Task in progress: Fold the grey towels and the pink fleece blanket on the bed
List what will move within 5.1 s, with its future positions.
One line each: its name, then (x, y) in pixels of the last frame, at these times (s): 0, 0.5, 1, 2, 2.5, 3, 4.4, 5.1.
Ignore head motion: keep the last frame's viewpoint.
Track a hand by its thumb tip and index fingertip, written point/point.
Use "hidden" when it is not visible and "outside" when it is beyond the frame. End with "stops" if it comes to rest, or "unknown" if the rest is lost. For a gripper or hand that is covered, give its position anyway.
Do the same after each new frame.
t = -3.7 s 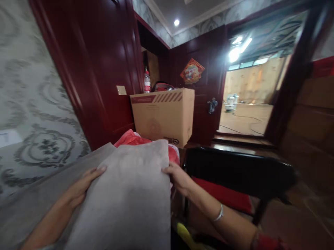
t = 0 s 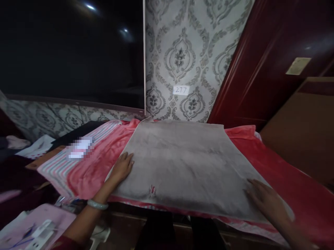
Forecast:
large grey towel with pink embroidery: (185, 161) (178, 159) (182, 159) (185, 154) (185, 154) (185, 151) (185, 153) (186, 159)
left hand: (132, 161)/(133, 155) (128, 141)/(127, 146) (131, 137)/(126, 141) (145, 135)/(143, 130) (152, 123)/(154, 122) (152, 121)/(148, 116) (161, 133)/(159, 128) (153, 132)/(151, 128)
right hand: (248, 189)/(246, 182) (244, 164)/(247, 164) (242, 151)/(244, 156) (212, 147)/(213, 143) stops

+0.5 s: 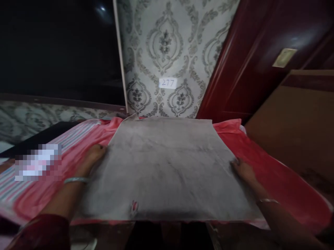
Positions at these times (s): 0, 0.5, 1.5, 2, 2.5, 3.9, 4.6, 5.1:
large grey towel with pink embroidery: (167, 161) (173, 158) (174, 155) (174, 155) (175, 152) (174, 154) (175, 159) (175, 159)
left hand: (107, 147)/(105, 153) (110, 142)/(106, 146) (130, 136)/(127, 131) (137, 122)/(140, 120) (138, 119)/(133, 114) (147, 133)/(146, 128) (139, 133)/(137, 127) (137, 154)/(137, 146)
right hand: (233, 161)/(235, 161) (230, 148)/(231, 152) (202, 145)/(202, 140) stops

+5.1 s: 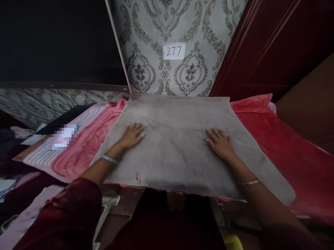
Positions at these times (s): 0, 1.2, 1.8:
left hand: (140, 134)/(140, 126) (139, 128)/(142, 127) (130, 129)/(131, 128)
right hand: (210, 139)/(210, 131) (228, 139)/(226, 135) (222, 134)/(221, 133)

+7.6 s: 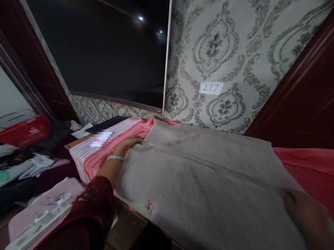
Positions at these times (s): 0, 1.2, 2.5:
left hand: (143, 142)/(143, 142) (144, 135)/(142, 138) (145, 140)/(147, 135)

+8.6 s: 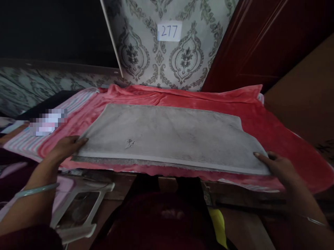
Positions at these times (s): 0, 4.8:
large grey towel with pink embroidery: (172, 135) (183, 132)
left hand: (88, 140)/(84, 146) (96, 135)/(93, 141)

